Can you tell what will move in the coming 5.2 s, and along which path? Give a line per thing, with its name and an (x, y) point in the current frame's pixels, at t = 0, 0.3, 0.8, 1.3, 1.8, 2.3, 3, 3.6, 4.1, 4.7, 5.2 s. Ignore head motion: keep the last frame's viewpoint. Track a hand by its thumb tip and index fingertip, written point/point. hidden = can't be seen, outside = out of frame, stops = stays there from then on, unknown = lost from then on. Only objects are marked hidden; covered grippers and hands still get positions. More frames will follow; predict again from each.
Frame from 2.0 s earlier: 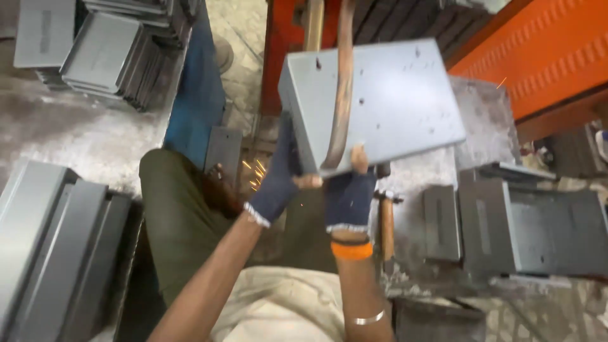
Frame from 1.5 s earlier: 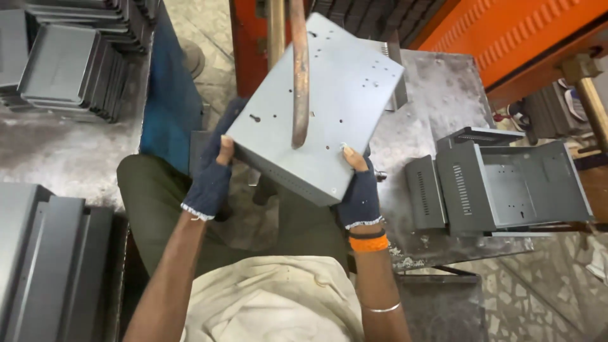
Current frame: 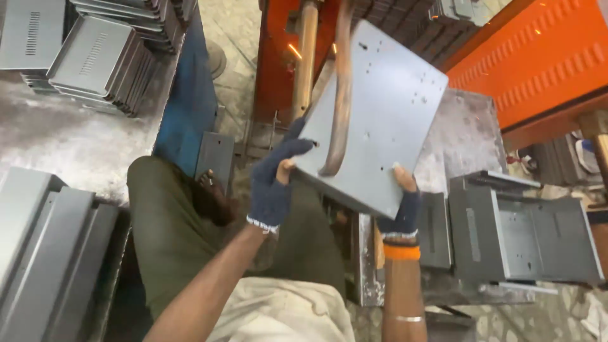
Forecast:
gray sheet-metal enclosure: (371, 119) (369, 114) (366, 113) (336, 104) (317, 98) (319, 101) (366, 113) (322, 142) (321, 152) stops
ball-peen hammer with wooden handle: (379, 247) (379, 247) (379, 247) (379, 247) (379, 247) (379, 247) (379, 247) (379, 247) (380, 227) (333, 275) (379, 250)
left hand: (295, 151)/(309, 141) (322, 181)/(311, 140) (321, 191)/(304, 143) (288, 177)/(272, 135) (264, 171)/(248, 131) (274, 174)/(260, 137) (314, 188)/(289, 156) (285, 198)/(266, 170) (289, 199)/(268, 187) (297, 204)/(274, 193) (301, 204)/(274, 190)
right hand: (399, 170)/(399, 158) (409, 152)/(402, 147) (409, 152)/(404, 145) (379, 150)/(371, 138) (354, 145)/(351, 131) (351, 158)/(359, 141) (404, 165)/(397, 155) (336, 175)/(340, 166) (369, 209)/(378, 204) (322, 253)/(328, 230) (358, 225)/(355, 229)

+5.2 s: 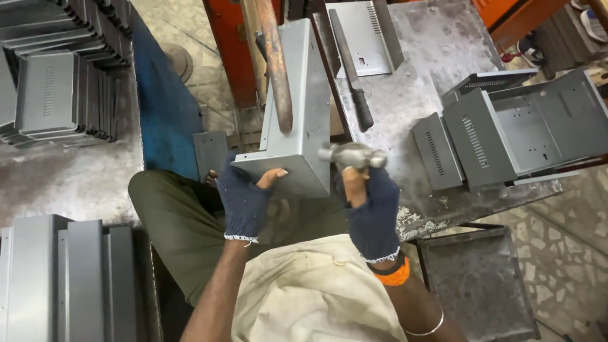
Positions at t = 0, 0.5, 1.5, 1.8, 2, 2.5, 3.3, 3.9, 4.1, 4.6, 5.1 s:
gray sheet-metal enclosure: (295, 114) (290, 111) (332, 114) (342, 110) (342, 109) (341, 110) (332, 102) (263, 194) (293, 183) (205, 152) (191, 113)
ball-peen hammer with wooden handle: (354, 176) (373, 163) (382, 185) stops
left hand: (290, 172)/(261, 166) (269, 161)/(232, 143) (280, 139)/(261, 90) (286, 140)/(267, 91) (287, 139)/(268, 90) (285, 143)/(266, 96) (247, 123)/(262, 98) (176, 178)/(195, 164) (204, 178)/(223, 180) (252, 129)/(240, 157) (250, 107)/(238, 114)
right hand: (340, 167)/(341, 174) (365, 166)/(370, 152) (322, 92)/(329, 99) (329, 91)/(338, 97) (329, 92)/(339, 99) (324, 91)/(338, 104) (314, 81)/(330, 91) (314, 138)/(326, 168) (347, 138)/(338, 158) (306, 158)/(306, 124) (279, 160)/(288, 99)

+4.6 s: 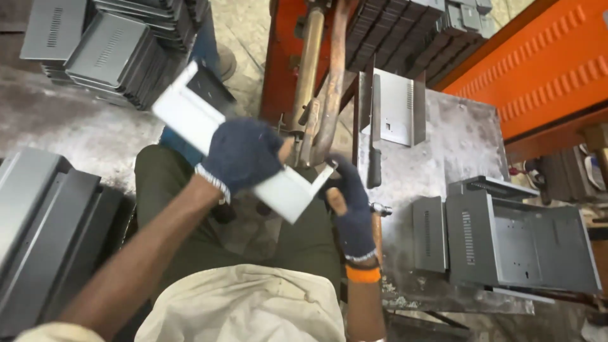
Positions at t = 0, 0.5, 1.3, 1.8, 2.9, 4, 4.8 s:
gray sheet-metal enclosure: (239, 144) (243, 106) (242, 108) (247, 105) (269, 96) (239, 194) (264, 201)
left hand: (290, 141)/(267, 161) (294, 121)/(280, 123) (290, 116)/(281, 117) (294, 119)/(285, 113) (311, 112)/(303, 111) (284, 169)/(268, 186) (307, 180)/(288, 191)
right hand: (328, 186)/(338, 156) (305, 178)/(332, 128) (308, 178)/(334, 134) (315, 174)/(338, 133) (364, 144)/(340, 130) (374, 229)/(371, 225) (368, 240)/(381, 226)

